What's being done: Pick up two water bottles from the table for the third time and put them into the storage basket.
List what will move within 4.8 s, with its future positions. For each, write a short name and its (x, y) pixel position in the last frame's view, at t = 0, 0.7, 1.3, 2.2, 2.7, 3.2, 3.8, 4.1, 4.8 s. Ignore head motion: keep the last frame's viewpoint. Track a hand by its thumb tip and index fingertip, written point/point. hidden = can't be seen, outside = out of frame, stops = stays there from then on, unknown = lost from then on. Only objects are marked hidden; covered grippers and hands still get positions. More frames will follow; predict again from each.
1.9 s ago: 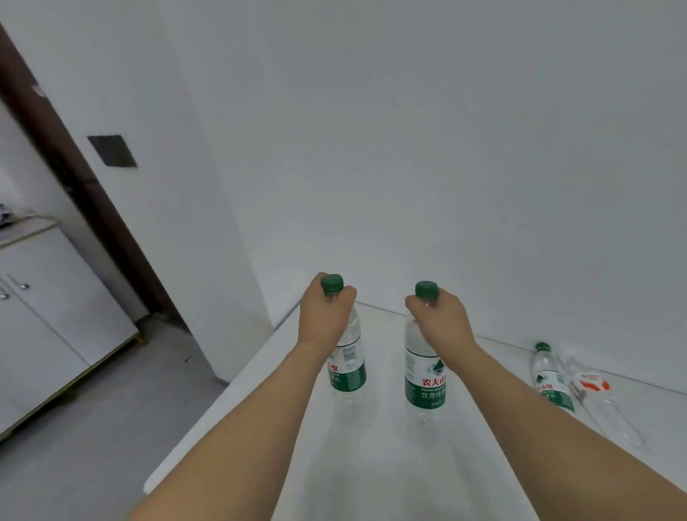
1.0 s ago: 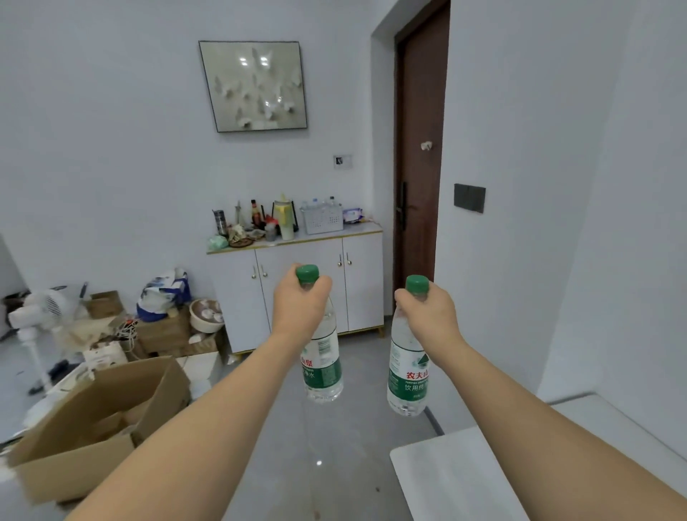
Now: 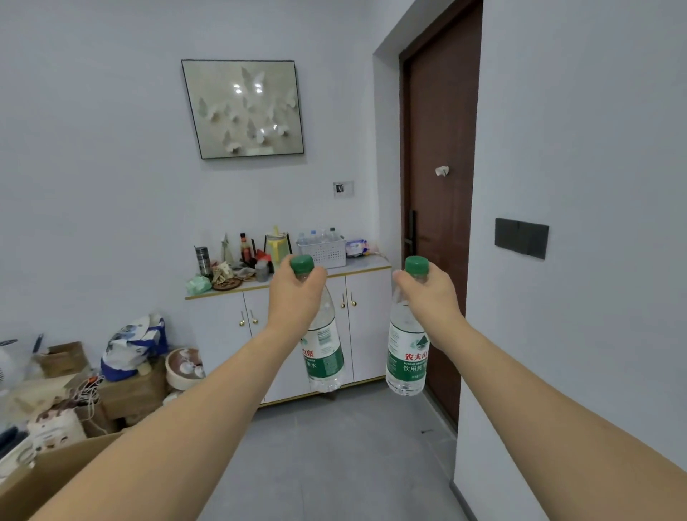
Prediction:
green-capped water bottle: (319, 329) (262, 262) (280, 241) (300, 214) (304, 208) (308, 231) (307, 239) stops
green-capped water bottle: (409, 330) (321, 265) (323, 254) (328, 215) (321, 212) (320, 235) (316, 242) stops
left hand: (320, 270)/(317, 264) (271, 236)/(269, 234) (284, 224)/(283, 222) (298, 200)/(293, 198) (300, 199)/(294, 197) (305, 225)/(301, 224) (306, 240)/(305, 236) (307, 240)/(306, 237) (311, 216)/(309, 215)
right hand: (397, 272)/(401, 278) (313, 234)/(314, 234) (313, 235)/(316, 233) (326, 202)/(328, 204) (319, 202)/(321, 204) (315, 226)/(317, 229) (309, 236)/(312, 238) (308, 236)/(311, 236) (327, 220)/(331, 218)

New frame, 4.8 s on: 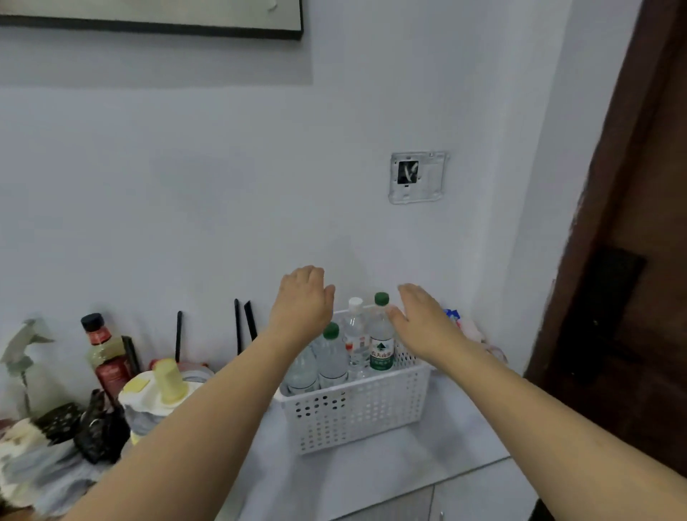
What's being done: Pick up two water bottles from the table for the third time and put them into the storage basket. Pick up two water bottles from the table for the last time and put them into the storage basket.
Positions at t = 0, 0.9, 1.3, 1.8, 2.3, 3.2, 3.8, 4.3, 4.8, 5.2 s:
left hand: (327, 281)/(317, 270) outside unknown
right hand: (389, 304)/(399, 288) outside unknown

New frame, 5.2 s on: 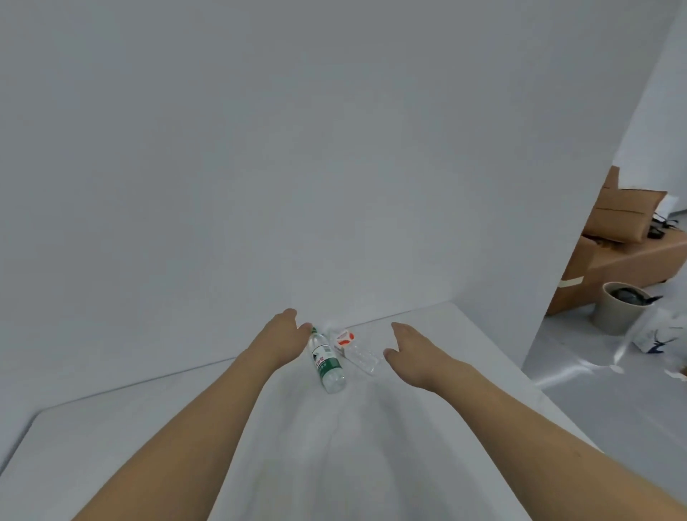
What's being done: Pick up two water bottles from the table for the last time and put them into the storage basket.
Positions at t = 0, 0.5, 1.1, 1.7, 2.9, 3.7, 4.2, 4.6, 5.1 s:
green-capped water bottle: (326, 361) (329, 364) (319, 372) (223, 285) hidden hidden hidden hidden hidden
white-capped water bottle with red and white label: (354, 349) (351, 349) (361, 359) (319, 251) hidden hidden hidden hidden hidden
left hand: (307, 321)/(293, 310) (328, 339)/(312, 344) (328, 354)/(311, 352) (239, 251)/(218, 244) unknown
right hand: (388, 345)/(395, 319) (342, 349)/(350, 340) (349, 350)/(359, 349) (297, 231)/(305, 226) unknown

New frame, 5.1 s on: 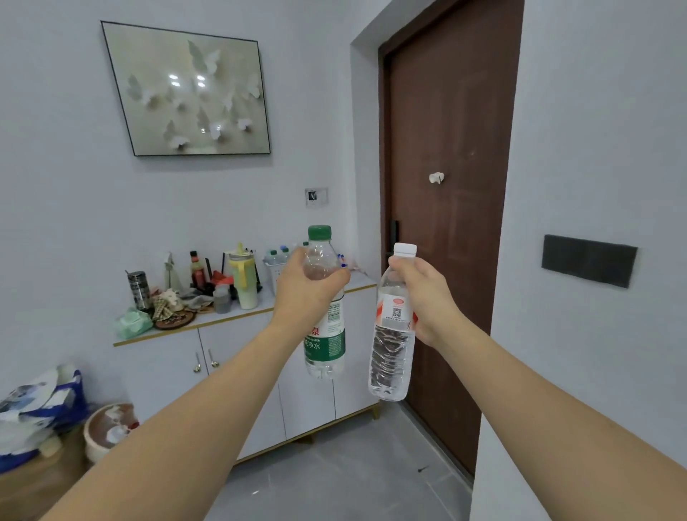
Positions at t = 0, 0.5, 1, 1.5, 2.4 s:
green-capped water bottle: (323, 305) (284, 275) (290, 247) (274, 233) (294, 226)
white-capped water bottle with red and white label: (395, 323) (348, 288) (331, 248) (312, 238) (310, 229)
left hand: (347, 271)/(328, 253) (295, 240)/(281, 235) (295, 223)/(290, 222) (279, 209)/(278, 213) (297, 209)/(295, 212)
right hand: (390, 259)/(390, 259) (347, 246)/(347, 250) (329, 218)/(329, 221) (308, 215)/(309, 218) (308, 214)/(310, 213)

